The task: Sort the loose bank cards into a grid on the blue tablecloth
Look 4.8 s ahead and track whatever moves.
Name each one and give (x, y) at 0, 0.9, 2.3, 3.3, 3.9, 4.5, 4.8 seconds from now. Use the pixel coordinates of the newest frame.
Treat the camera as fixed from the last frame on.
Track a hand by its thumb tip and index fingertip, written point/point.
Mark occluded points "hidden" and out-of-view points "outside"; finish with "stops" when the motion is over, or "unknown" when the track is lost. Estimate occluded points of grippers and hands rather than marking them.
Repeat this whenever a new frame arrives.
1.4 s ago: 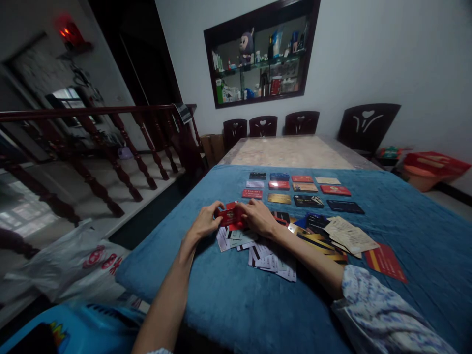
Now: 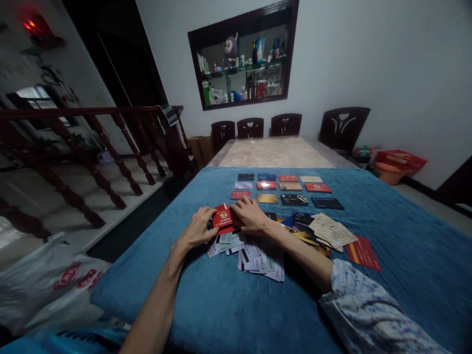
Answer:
red card with gold emblem: (222, 218) (233, 218) (281, 203) (310, 189) (317, 183) stops
left hand: (217, 227)/(220, 215) (228, 227)/(229, 218) (272, 211)/(273, 205) (300, 196)/(296, 192) (306, 189)/(303, 185) stops
right hand: (237, 224)/(231, 210) (248, 223)/(242, 212) (295, 211)/(287, 203) (323, 197)/(318, 193) (328, 190)/(325, 185) stops

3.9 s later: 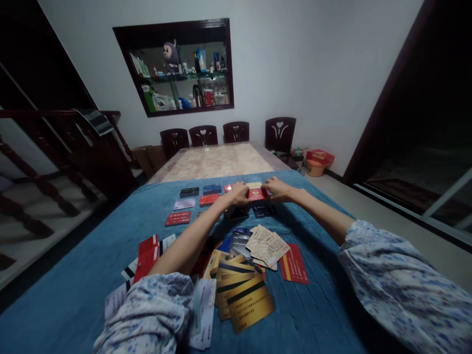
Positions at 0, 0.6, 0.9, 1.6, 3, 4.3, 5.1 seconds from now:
left hand: (249, 201)/(246, 197) (251, 200)/(250, 196) (250, 200)/(250, 198) (250, 201)/(249, 198) (232, 232)/(241, 226) (233, 281)/(239, 280) (229, 281)/(231, 275)
right hand: (268, 199)/(265, 194) (268, 198)/(265, 193) (268, 198)/(265, 194) (267, 199)/(265, 197) (260, 222)/(258, 223) (249, 261)/(247, 261) (247, 279)/(239, 265)

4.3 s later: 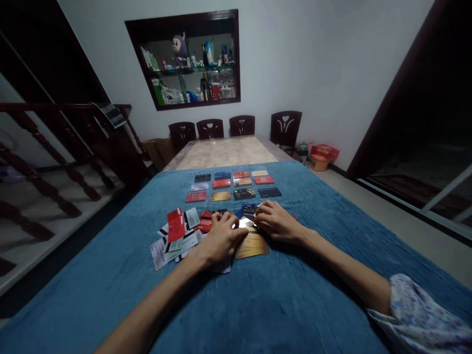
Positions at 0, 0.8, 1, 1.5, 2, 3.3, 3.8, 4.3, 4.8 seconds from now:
gold bank card: (249, 227) (246, 227) (247, 226) (243, 217) (238, 210) (228, 215) stops
left hand: (244, 236)/(248, 237) (241, 236)/(242, 234) (240, 233)/(244, 233) (233, 223)/(239, 222) (220, 215)/(226, 210) (215, 220)/(222, 210) (217, 223)/(223, 212) (219, 224)/(223, 207) (216, 222)/(221, 206)
right hand: (256, 224)/(254, 226) (255, 235)/(249, 227) (255, 227)/(248, 223) (250, 211)/(247, 211) (235, 207)/(232, 205) (241, 215)/(233, 210) (243, 215)/(233, 207) (242, 216)/(233, 203) (238, 219)/(234, 205)

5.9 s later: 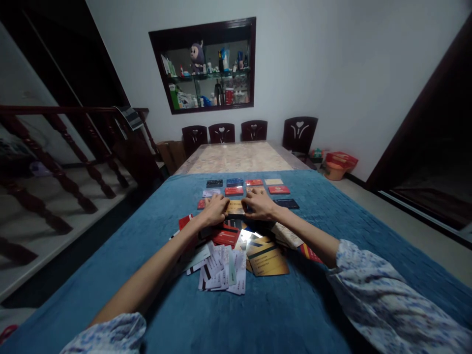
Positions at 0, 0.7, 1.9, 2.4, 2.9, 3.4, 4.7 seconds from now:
left hand: (224, 214)/(229, 207) (225, 209)/(228, 206) (224, 210)/(228, 208) (222, 210)/(229, 207) (217, 221)/(223, 218) (217, 236)/(223, 235) (225, 238)/(227, 229)
right hand: (245, 214)/(245, 208) (245, 208)/(243, 203) (244, 209)/(243, 206) (243, 207)/(238, 201) (240, 216)/(235, 214) (231, 237)/(230, 231) (233, 235)/(230, 225)

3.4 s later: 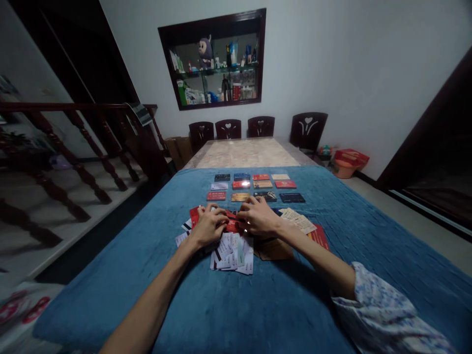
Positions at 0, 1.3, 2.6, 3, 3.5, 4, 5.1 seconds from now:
red card with lettering: (232, 222) (235, 219) (233, 209) (233, 213) (234, 214) (233, 214) (230, 211)
left hand: (226, 224)/(231, 224) (233, 226)/(235, 218) (224, 214)/(228, 212) (222, 215)/(227, 208) (220, 219)/(230, 210) (221, 220)/(229, 212) (222, 222)/(226, 203)
right hand: (239, 225)/(237, 221) (241, 224)/(238, 215) (245, 210)/(240, 210) (242, 209)/(239, 209) (243, 210)/(237, 207) (245, 217)/(237, 208) (242, 218)/(238, 202)

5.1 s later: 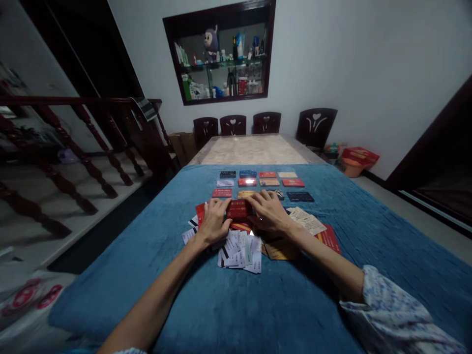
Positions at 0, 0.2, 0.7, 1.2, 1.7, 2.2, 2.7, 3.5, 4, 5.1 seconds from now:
red card with lettering: (237, 208) (236, 208) (226, 198) (221, 193) stops
red card with stripe: (201, 214) (201, 214) (201, 214) (201, 214) (201, 214) (201, 214) (201, 214) (201, 214) (205, 218) (212, 215)
left hand: (228, 219)/(232, 200) (225, 218)/(231, 200) (215, 207)/(224, 193) (210, 198)/(218, 192) (213, 197)/(218, 194) (212, 199)/(219, 194) (211, 199)/(218, 193) (202, 208)/(208, 200) (209, 214)/(204, 219) (217, 225)/(215, 222)
right hand: (249, 215)/(245, 200) (247, 217)/(243, 200) (236, 207)/(235, 194) (229, 199)/(231, 193) stops

